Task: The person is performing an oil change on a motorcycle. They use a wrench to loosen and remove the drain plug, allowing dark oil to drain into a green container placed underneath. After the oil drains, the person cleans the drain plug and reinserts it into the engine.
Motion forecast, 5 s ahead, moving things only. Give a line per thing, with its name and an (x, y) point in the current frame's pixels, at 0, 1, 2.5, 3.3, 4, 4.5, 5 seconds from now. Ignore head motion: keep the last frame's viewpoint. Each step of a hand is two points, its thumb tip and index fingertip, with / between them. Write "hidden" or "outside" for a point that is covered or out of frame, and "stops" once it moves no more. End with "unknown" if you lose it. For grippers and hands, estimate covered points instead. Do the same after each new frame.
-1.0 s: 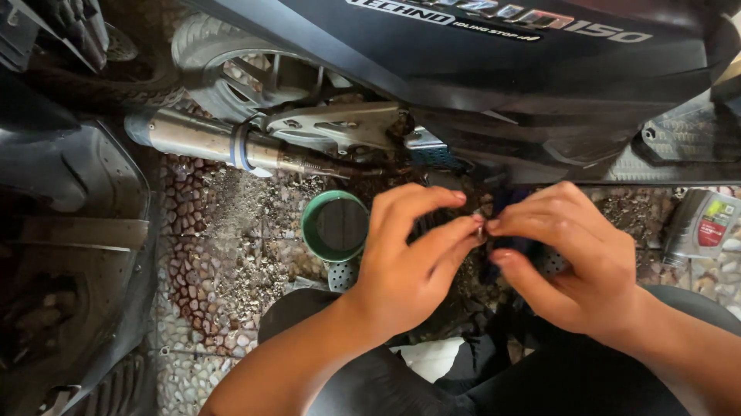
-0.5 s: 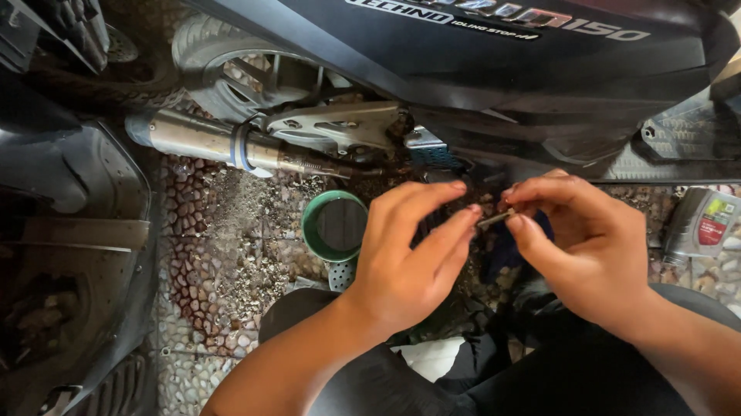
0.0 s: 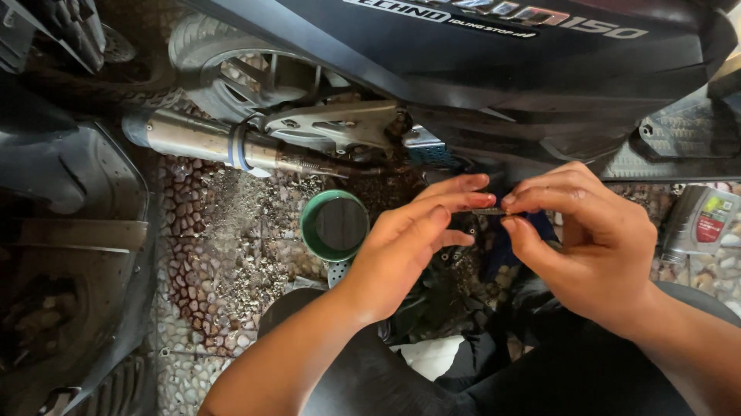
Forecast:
small metal pin: (489, 211) (505, 205) (504, 208) (501, 199) (499, 206) (505, 209) (512, 209)
left hand: (440, 214)/(481, 204) (416, 198)/(491, 184) (393, 189)/(490, 205) (390, 189)/(495, 197) (394, 197)/(488, 207) (404, 204)/(492, 204) (418, 216)/(501, 203)
right hand: (510, 222)/(515, 204) (508, 219)/(527, 212) (522, 203)/(529, 198) (514, 207)/(520, 198) (523, 197)/(523, 190) (530, 195)/(534, 190) (534, 193)/(538, 191)

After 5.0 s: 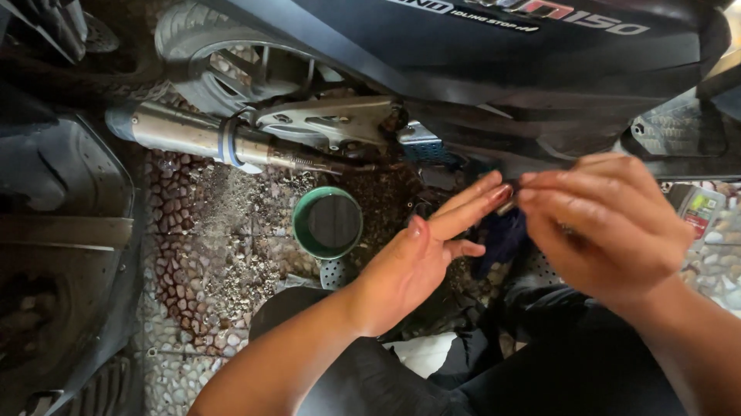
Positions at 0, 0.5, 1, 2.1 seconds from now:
small metal pin: (507, 206) (495, 209) (502, 195) (525, 207)
left hand: (414, 214)/(496, 200) (408, 211)/(494, 198) (389, 193)/(490, 195) (409, 210)/(496, 201)
right hand: (529, 190)/(533, 187) (523, 193)/(525, 189) (522, 185)/(528, 180) (551, 193)/(550, 182)

